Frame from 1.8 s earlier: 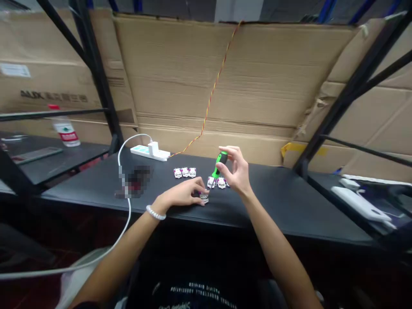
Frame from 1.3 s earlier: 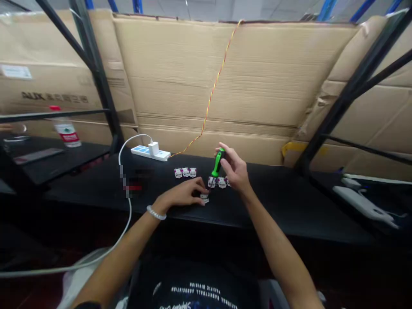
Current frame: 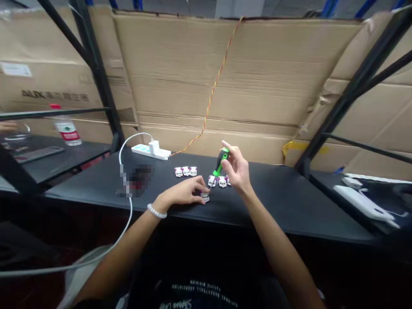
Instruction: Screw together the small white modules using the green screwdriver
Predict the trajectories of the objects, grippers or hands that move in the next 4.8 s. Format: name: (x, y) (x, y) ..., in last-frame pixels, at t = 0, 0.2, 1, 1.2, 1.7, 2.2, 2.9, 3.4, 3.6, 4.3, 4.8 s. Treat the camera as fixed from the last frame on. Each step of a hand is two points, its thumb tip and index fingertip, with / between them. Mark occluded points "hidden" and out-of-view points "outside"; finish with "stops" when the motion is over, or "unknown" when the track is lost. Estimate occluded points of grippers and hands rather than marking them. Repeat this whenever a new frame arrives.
green and black screwdriver: (220, 166) (219, 165) (219, 165) (220, 166) (220, 166) (221, 165) (224, 164) (228, 164) stops
left hand: (207, 204)/(211, 196) (208, 204)/(211, 196) (208, 204)/(211, 196) (208, 204)/(211, 197) (208, 204)/(211, 196) (207, 204)/(211, 196) (209, 198)/(207, 203) (209, 195)/(204, 199) (209, 195)/(204, 197) stops
right hand: (222, 160)/(221, 143) (223, 160)/(222, 142) (221, 162)/(220, 143) (220, 163)/(220, 145) (221, 160)/(221, 143) (223, 160)/(222, 142) (226, 158)/(227, 140) (231, 156)/(232, 138) stops

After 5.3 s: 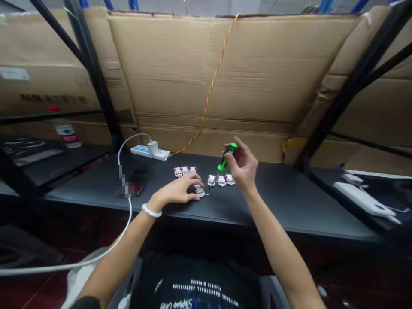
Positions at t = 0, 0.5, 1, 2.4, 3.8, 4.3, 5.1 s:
green and black screwdriver: (225, 160) (214, 165) (213, 166) (213, 173) (200, 166) stops
small white module: (200, 191) (201, 194) (201, 194) (204, 202) (196, 195) stops
left hand: (200, 198)/(205, 189) (200, 201)/(206, 193) (200, 201)/(206, 193) (204, 211)/(205, 205) (193, 198)/(198, 197) stops
right hand: (225, 155)/(231, 137) (214, 161)/(218, 146) (213, 163)/(217, 146) (215, 170)/(213, 153) (201, 164)/(197, 148) (196, 165)/(196, 149) (200, 162)/(199, 148)

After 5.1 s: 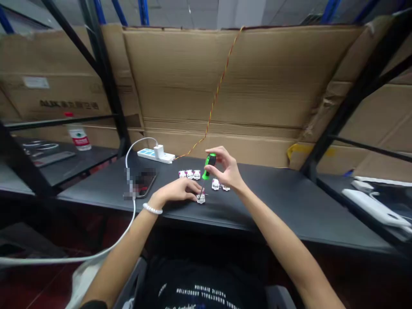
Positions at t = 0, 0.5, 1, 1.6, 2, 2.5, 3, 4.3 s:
right hand: (206, 166)/(204, 152) (207, 163)/(203, 150) (209, 161)/(203, 147) (207, 163)/(205, 151) (209, 163)/(205, 146) (211, 164)/(205, 146) (208, 164)/(206, 148) (212, 160)/(207, 143)

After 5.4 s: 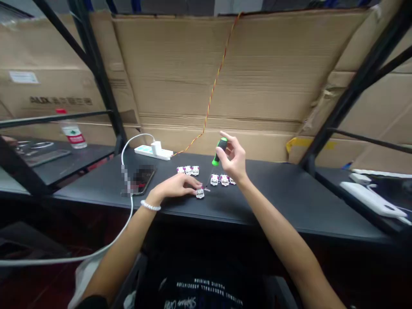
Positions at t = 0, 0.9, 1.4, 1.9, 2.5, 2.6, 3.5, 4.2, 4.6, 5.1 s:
green and black screwdriver: (218, 154) (225, 150) (226, 150) (225, 149) (226, 149) (226, 149) (226, 149) (232, 169) (238, 172) (236, 175)
small white module: (200, 193) (201, 192) hidden hidden (206, 179) stops
small white module: (195, 170) (195, 170) (195, 170) (195, 170) hidden hidden (195, 175) (212, 199) (216, 200) (215, 200)
left hand: (198, 195)/(203, 191) (203, 197)/(209, 192) (207, 197)/(213, 196) (205, 193)/(210, 194) (204, 183)/(208, 182) (205, 183)/(208, 181) (190, 181)/(194, 178) (211, 205)/(215, 197) (216, 208)/(220, 203) (216, 207)/(221, 204)
right hand: (216, 148)/(217, 134) (222, 143)/(227, 132) (223, 142)/(227, 132) (222, 143)/(225, 132) (223, 143)/(227, 132) (223, 143)/(227, 132) (223, 144)/(226, 132) (231, 161)/(231, 147) (238, 165)/(242, 150) (234, 171)/(237, 153)

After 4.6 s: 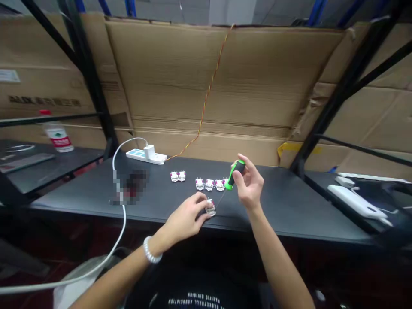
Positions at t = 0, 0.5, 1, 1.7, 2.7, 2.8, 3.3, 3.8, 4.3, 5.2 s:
right hand: (232, 171)/(236, 156) (228, 177)/(231, 159) (224, 177)/(227, 162) (229, 181)/(228, 163) (226, 177)/(230, 161) (230, 176)/(230, 159) (233, 175)/(230, 157) (235, 173)/(237, 157) (233, 174)/(232, 157) (234, 173)/(234, 154)

